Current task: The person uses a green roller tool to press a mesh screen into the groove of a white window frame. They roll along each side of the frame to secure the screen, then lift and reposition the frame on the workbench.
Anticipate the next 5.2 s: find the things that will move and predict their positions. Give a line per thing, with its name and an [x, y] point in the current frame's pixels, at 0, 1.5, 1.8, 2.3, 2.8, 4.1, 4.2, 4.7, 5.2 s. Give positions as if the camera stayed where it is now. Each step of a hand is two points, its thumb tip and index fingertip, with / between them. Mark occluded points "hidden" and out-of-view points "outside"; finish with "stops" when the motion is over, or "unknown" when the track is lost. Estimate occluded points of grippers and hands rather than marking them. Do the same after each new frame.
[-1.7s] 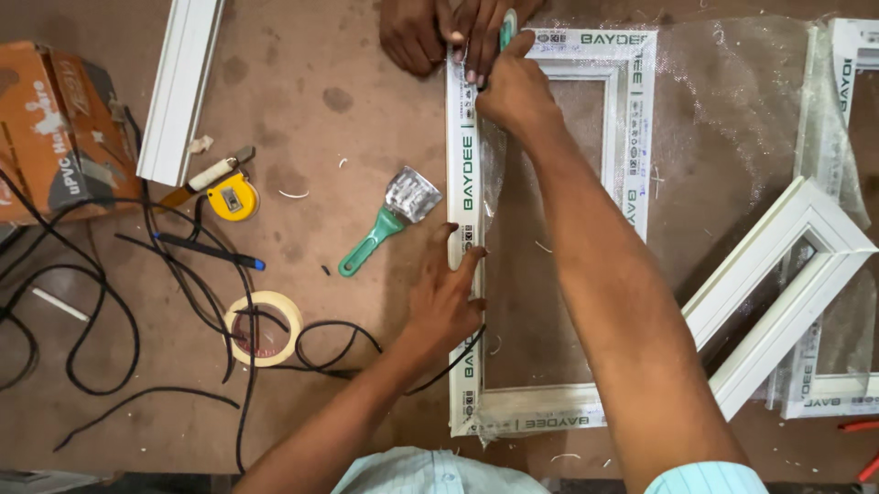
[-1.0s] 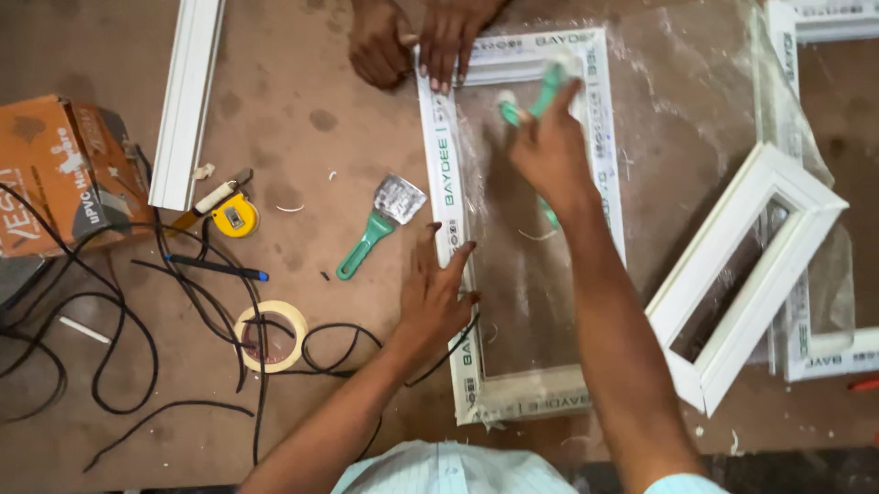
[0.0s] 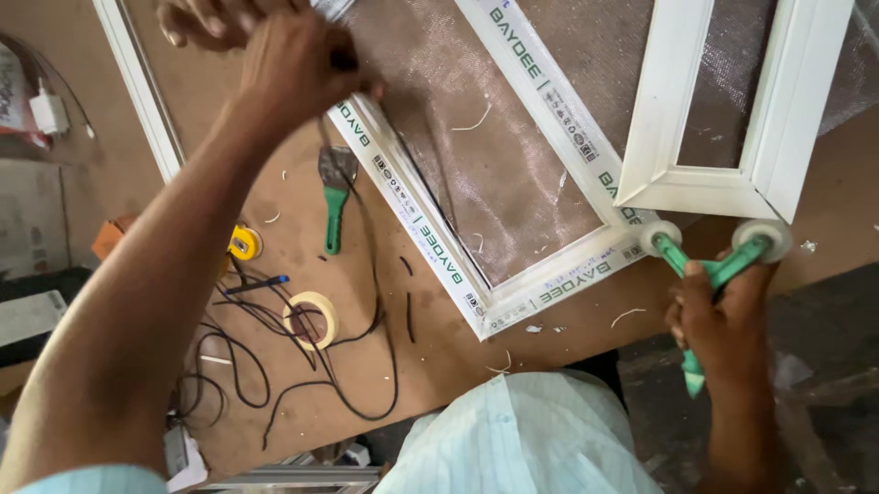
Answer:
green spline roller tool: [703, 285] [510, 274] [495, 278] [489, 244] [516, 259] [359, 52] [360, 49] [363, 59] [352, 36]
long black rubber spline cord: [360, 206] [309, 108] [285, 77] [239, 21] [240, 15] [231, 16] [233, 16] [281, 6] [285, 3]
left hand: [376, 87]/[349, 73] [300, 61]/[269, 25] [301, 38]/outside [288, 18]/outside [312, 26]/[279, 0] [313, 32]/[284, 15] [314, 32]/[278, 16] [301, 27]/[283, 29] [300, 28]/[282, 37]
right hand: [689, 267]/[722, 255] [507, 284]/[527, 264] [493, 292]/[516, 271] [490, 248]/[507, 222] [512, 270]/[534, 236] [357, 58]/[365, 28] [357, 59]/[368, 29] [359, 68]/[370, 35] [354, 58]/[364, 21]

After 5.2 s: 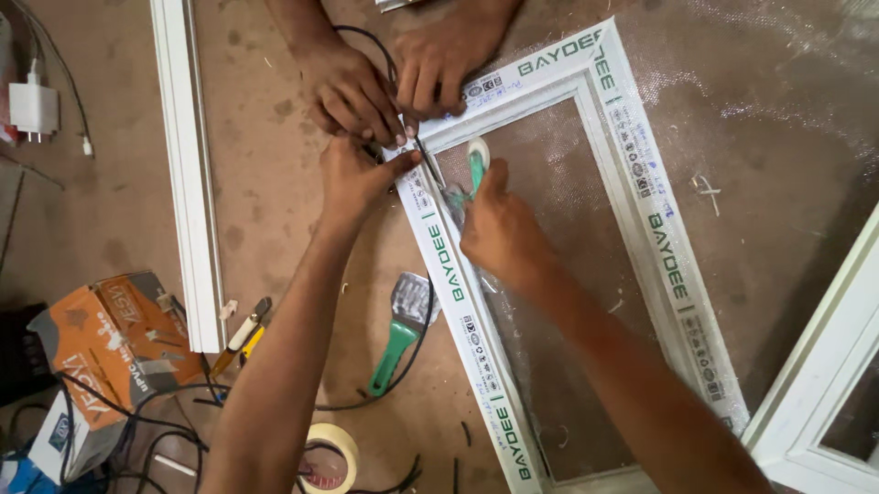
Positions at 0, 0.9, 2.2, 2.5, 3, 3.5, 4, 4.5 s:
green spline roller tool: [474, 189] [448, 118] [446, 118] [444, 118] [446, 119] [444, 118] [449, 120] [637, 310]
long black rubber spline cord: [412, 137] [488, 172] stops
left hand: [413, 159]/[385, 156] [492, 294]/[493, 231] [471, 269]/[473, 249] [472, 269]/[473, 240] [471, 264]/[475, 254] [470, 269]/[477, 259] [471, 266]/[472, 266] [469, 271]/[475, 225]
right hand: [470, 213]/[493, 177] [439, 178]/[476, 115] [440, 184]/[470, 126] [440, 183]/[478, 112] [439, 184]/[476, 120] [435, 184]/[474, 121] [437, 191]/[478, 122] [620, 326]/[664, 270]

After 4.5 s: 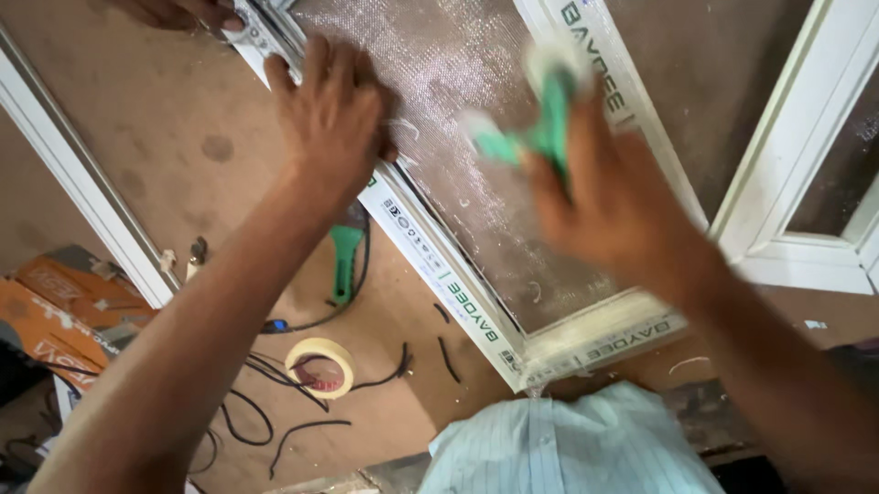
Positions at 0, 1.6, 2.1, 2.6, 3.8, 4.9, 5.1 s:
green spline roller tool: [541, 137] [486, 281] [486, 271] [473, 269] [419, 196] [445, 258] [441, 258]
left hand: [378, 148]/[365, 90] [384, 137]/[373, 91] [379, 133]/[378, 92] [370, 128]/[369, 92] [376, 146]/[361, 98] [352, 118]/[341, 99] [332, 112]/[322, 83]
right hand: [527, 163]/[564, 75] [488, 311]/[509, 278] [486, 292]/[509, 268] [473, 290]/[498, 255] [432, 235]/[456, 180] [449, 286]/[474, 241] [451, 293]/[469, 237]

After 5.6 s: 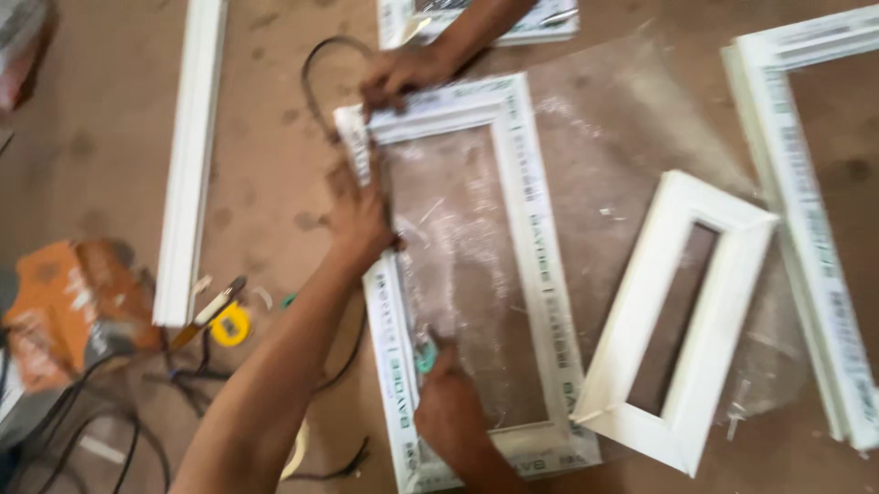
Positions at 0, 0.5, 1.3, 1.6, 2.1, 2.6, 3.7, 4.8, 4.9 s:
green spline roller tool: [427, 360] [431, 371] [454, 390] [451, 388] [458, 391] [486, 327] [442, 287] [430, 269] [430, 268]
long black rubber spline cord: [313, 103] [313, 103] [313, 103] [313, 103] [313, 103] [425, 230] [429, 222] [353, 161] [353, 161]
left hand: [400, 243]/[373, 145] [407, 256]/[344, 194] [409, 262]/[369, 224] [409, 259]/[366, 218] [407, 246]/[390, 209] [408, 243]/[405, 242] [414, 242]/[408, 242] [406, 243]/[412, 160] [405, 232]/[412, 157]
right hand: [431, 394]/[451, 337] [430, 404]/[461, 354] [445, 404]/[467, 383] [449, 406]/[468, 383] [455, 404]/[478, 379] [478, 342]/[496, 340] [440, 299]/[464, 268] [429, 293]/[449, 268] [431, 290]/[449, 269]

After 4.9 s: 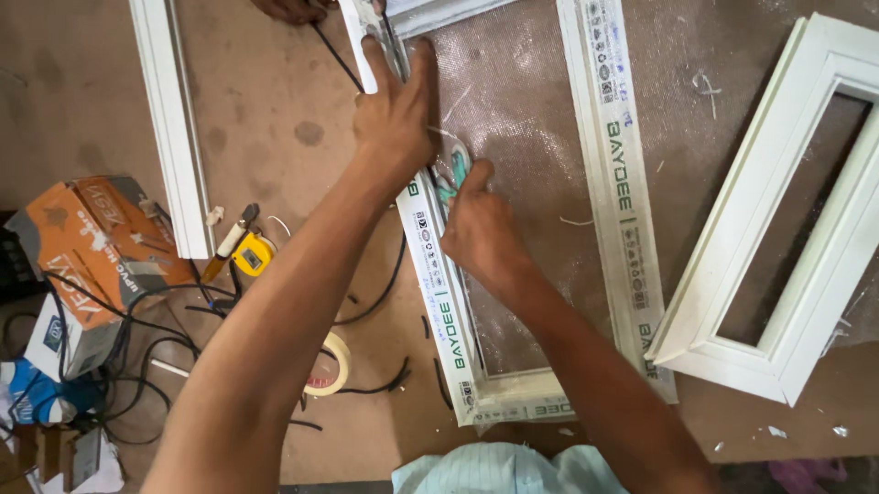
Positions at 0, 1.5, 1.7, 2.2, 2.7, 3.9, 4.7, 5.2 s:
green spline roller tool: [453, 181] [418, 9] [421, 19] [537, 191] [493, 338] [533, 342] [565, 440] [577, 424]
white window frame with mesh screen: [514, 198] [514, 198] [514, 198] [514, 198] [514, 198] [524, 195] [495, 338] [460, 327]
long black rubber spline cord: [338, 58] [338, 58] [338, 58] [338, 58] [338, 58] [411, 249] [387, 338] [376, 359]
green-handled metal scraper: [352, 197] [352, 197] [352, 197] [352, 197] [352, 197] [352, 197] [311, 366] [305, 397]
left hand: [420, 139]/[416, 36] [425, 99]/outside [434, 100]/[345, 0] [416, 105]/[371, 41] [416, 107]/[410, 102] [414, 126]/[379, 105] [409, 324]/[336, 317] [394, 354]/[343, 365]
right hand: [457, 207]/[477, 180] [415, 71]/[446, 17] [415, 65]/[450, 14] [518, 199]/[550, 161] [494, 353]/[508, 325] [535, 357]/[554, 327] [572, 455]/[579, 430] [581, 434]/[582, 406]

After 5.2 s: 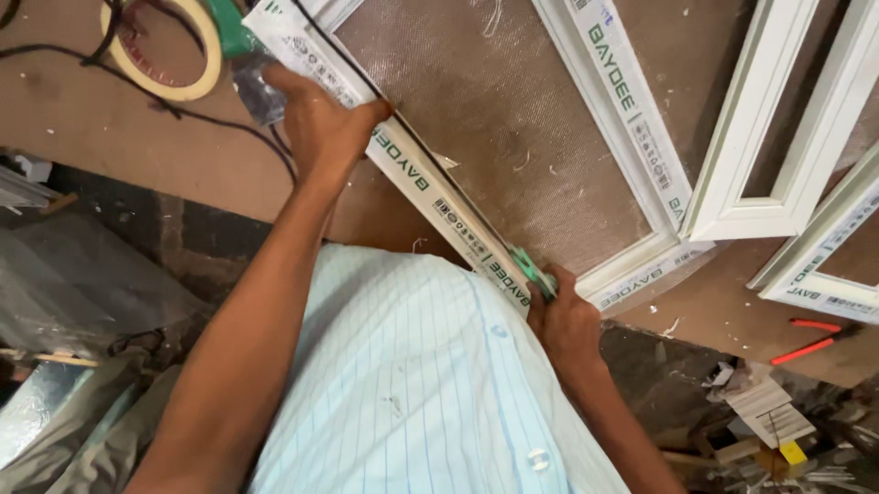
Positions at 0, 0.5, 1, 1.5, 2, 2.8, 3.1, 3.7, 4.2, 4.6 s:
green spline roller tool: [534, 276] [530, 277] [517, 277] [511, 274] [492, 237] [505, 266] [501, 260] stops
left hand: [383, 104]/[301, 75] [380, 118]/[276, 85] [383, 122]/[293, 92] [379, 125]/[301, 97] [381, 120]/[305, 98] [380, 117]/[304, 89] [381, 110]/[305, 83] [382, 112]/[307, 92] [381, 107]/[307, 85] [383, 106]/[306, 82]
right hand: [531, 286]/[550, 262] [530, 292]/[550, 270] [536, 301]/[537, 284] [525, 295]/[530, 280] [495, 254]/[508, 229] [525, 286]/[525, 271] [508, 281]/[518, 258] [510, 269]/[518, 249] [513, 281]/[519, 259] [510, 267]/[522, 250]

